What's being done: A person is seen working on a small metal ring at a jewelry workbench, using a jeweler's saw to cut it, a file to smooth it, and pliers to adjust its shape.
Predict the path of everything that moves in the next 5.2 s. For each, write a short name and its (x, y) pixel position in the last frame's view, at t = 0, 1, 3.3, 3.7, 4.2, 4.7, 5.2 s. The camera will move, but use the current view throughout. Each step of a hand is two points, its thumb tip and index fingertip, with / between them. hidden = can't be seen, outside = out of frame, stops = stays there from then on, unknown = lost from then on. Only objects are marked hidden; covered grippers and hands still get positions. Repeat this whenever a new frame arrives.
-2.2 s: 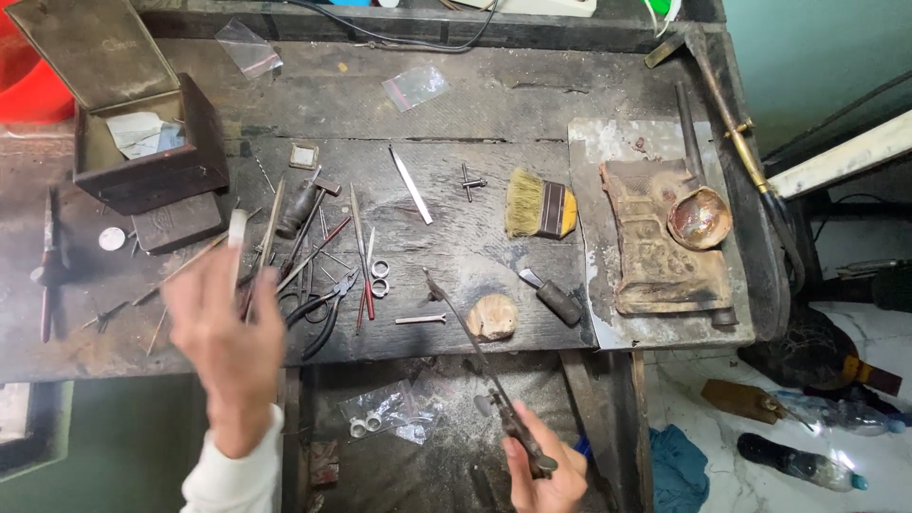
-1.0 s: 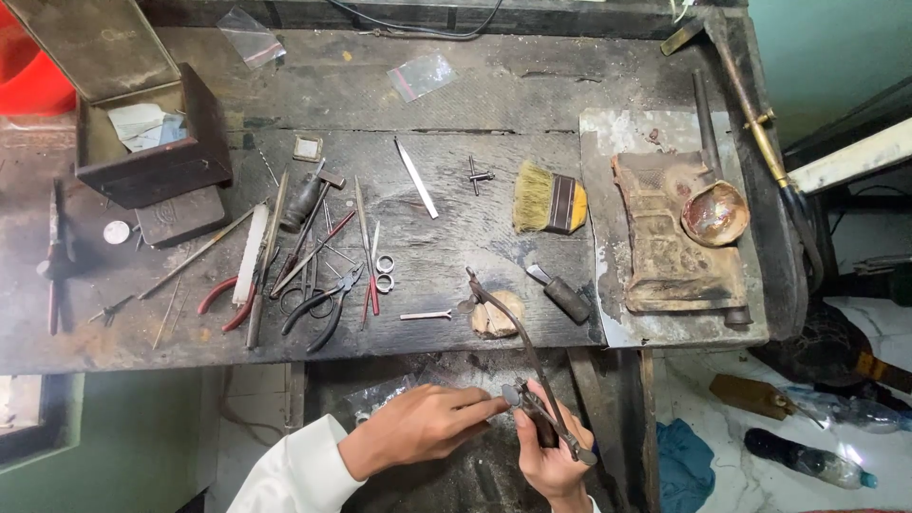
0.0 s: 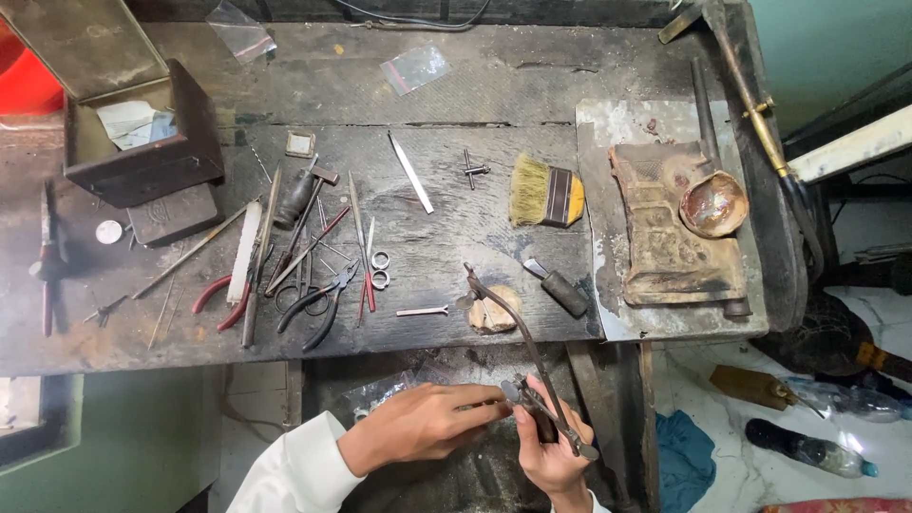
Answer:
jeweler's saw: (534, 363) (538, 363) (539, 355) (564, 345) (572, 335) (570, 332) (560, 332)
small silver metal strip: (422, 311) (422, 311) (422, 311) (422, 311) (482, 300) (484, 311) (480, 312)
left hand: (486, 430)/(502, 410) (481, 430)/(473, 422) outside (427, 346)/(423, 329) (479, 306)/(483, 300) (480, 315)/(487, 307) (481, 320)/(484, 305)
right hand: (520, 411)/(532, 381) (521, 412)/(534, 382) (522, 407)/(537, 379) (534, 408)/(552, 380) (538, 420)/(566, 377) (536, 409)/(563, 377) (529, 410)/(555, 379)

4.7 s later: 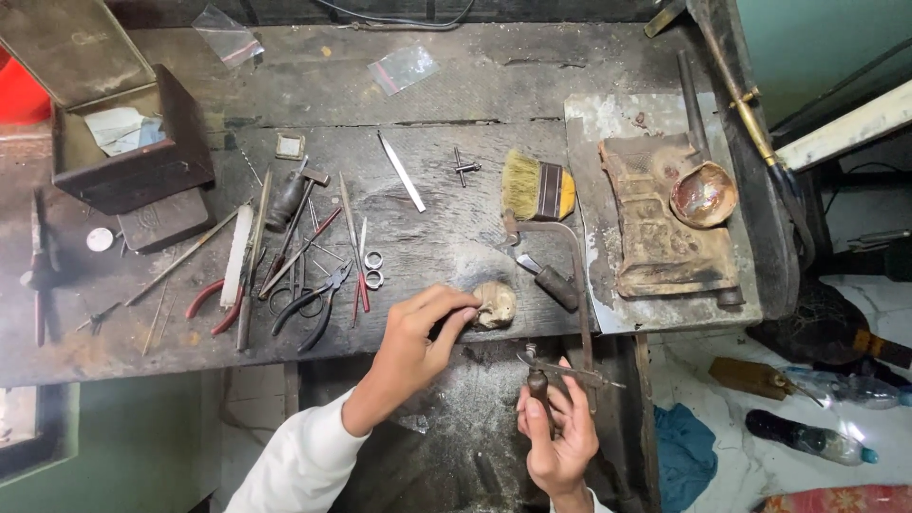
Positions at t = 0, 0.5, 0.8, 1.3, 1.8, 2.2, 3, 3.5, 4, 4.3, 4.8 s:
jeweler's saw: (564, 328) (554, 328) (551, 330) (549, 330) (548, 331) (547, 332) (544, 333) (543, 334) (541, 333) (542, 334) (555, 329)
right hand: (532, 406)/(559, 372) (526, 407)/(551, 375) (524, 407)/(548, 378) (524, 406)/(549, 375) (522, 406)/(548, 375) (521, 405)/(546, 376) (519, 408)/(545, 377) (519, 409)/(545, 383) (517, 408)/(543, 380) (519, 410)/(545, 381) (519, 421)/(551, 383)

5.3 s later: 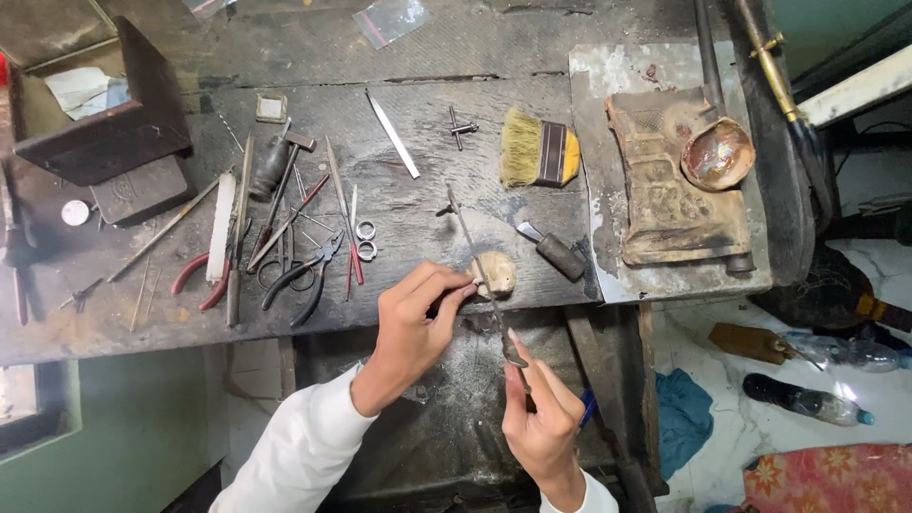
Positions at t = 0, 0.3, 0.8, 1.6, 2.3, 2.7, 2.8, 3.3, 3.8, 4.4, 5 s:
jeweler's saw: (494, 302) (487, 294) (485, 298) (482, 289) (491, 305) (499, 329) (510, 341) (566, 316) (569, 312) stops
right hand: (509, 369)/(512, 347) (500, 355)/(505, 330) (502, 364)/(504, 333) (501, 367)/(506, 333) (503, 378)/(510, 343) (511, 394)/(518, 360) (520, 407)/(527, 384) (537, 374)/(556, 345) stops

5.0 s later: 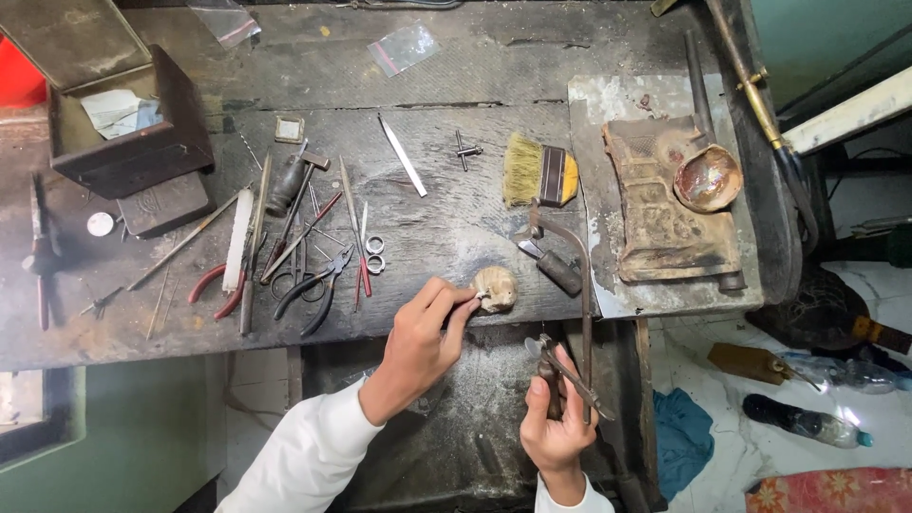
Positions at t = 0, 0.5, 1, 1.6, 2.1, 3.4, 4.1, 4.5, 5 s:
jeweler's saw: (570, 321) (566, 319) (567, 319) (517, 319) (491, 310) (495, 335) (512, 368) (517, 354) (493, 317)
right hand: (539, 382)/(558, 356) (536, 381)/(556, 356) (536, 382)/(556, 355) (521, 378)/(527, 357) (505, 363)/(504, 338) (510, 402)/(512, 363) (521, 424)/(525, 384) (531, 421)/(535, 388) (512, 379)/(512, 347)

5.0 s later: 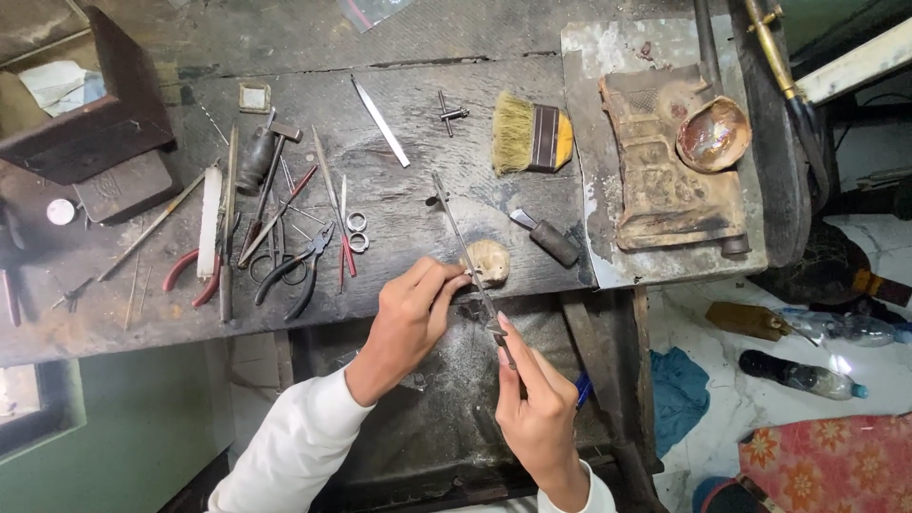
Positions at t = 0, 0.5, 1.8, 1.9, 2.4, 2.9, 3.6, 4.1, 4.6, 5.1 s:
jeweler's saw: (482, 291) (480, 287) (474, 275) (483, 312) (498, 337) (503, 347) (496, 341) (497, 336) (528, 318) (565, 307)
small silver metal strip: (467, 272) (464, 270) (466, 273) (464, 278) (464, 275) (474, 279) (468, 281) (463, 277) (427, 273) (419, 271)
left hand: (463, 279)/(462, 277) (461, 277)/(459, 278) (460, 278)/(459, 283) (461, 279)/(459, 283) (460, 276)/(456, 281) (465, 281)/(459, 288) (465, 281)/(460, 287) (461, 281)/(453, 288) (430, 275)/(424, 253) (465, 266)/(469, 253)
right hand: (502, 354)/(502, 321) (498, 355)/(502, 323) (497, 360)/(499, 324) (501, 379)/(505, 338) (519, 403)/(522, 361) (519, 407)/(524, 368) (509, 394)/(514, 359) (510, 398)/(513, 360) (539, 392)/(544, 370) (564, 383)/(565, 357)

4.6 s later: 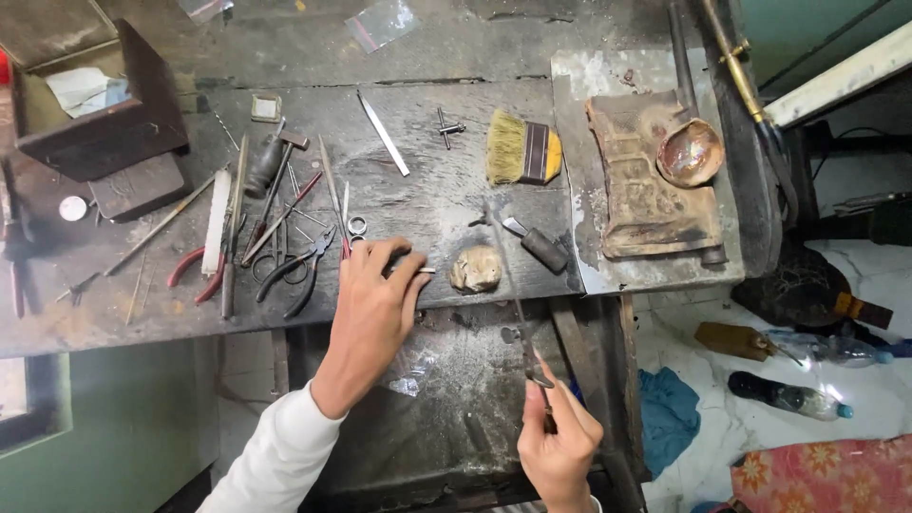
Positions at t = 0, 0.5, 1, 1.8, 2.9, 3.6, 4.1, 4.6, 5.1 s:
jeweler's saw: (520, 316) (554, 307) (504, 296) (477, 286) (540, 257) stops
small silver metal strip: (426, 271) (419, 268) (411, 265) (411, 265) (411, 265) (411, 265) (433, 280) (407, 279) (384, 279)
tiny forked metal piece: hidden (466, 262) (487, 263) (484, 262) (405, 320) (471, 337) (477, 335) (474, 332) (469, 336)
short blade tool with thick dark handle: (539, 247) (539, 247) (539, 247) (539, 247) (535, 220) (528, 188) stops
left hand: (428, 275)/(423, 255) (461, 268)/(466, 255) (480, 267)/(486, 263) (483, 267)/(479, 249) (404, 330)/(402, 310) (411, 276)/(418, 252) (429, 284)/(440, 278) (395, 272)/(402, 244) (459, 359)/(466, 337)
right hand: (530, 389)/(535, 368) (554, 380)/(555, 356) (523, 366)/(525, 334) (503, 350)/(506, 323) (563, 305)/(581, 276) (477, 343)/(476, 338) (487, 340)/(486, 333) (481, 340)/(482, 328) (472, 342)/(473, 330)

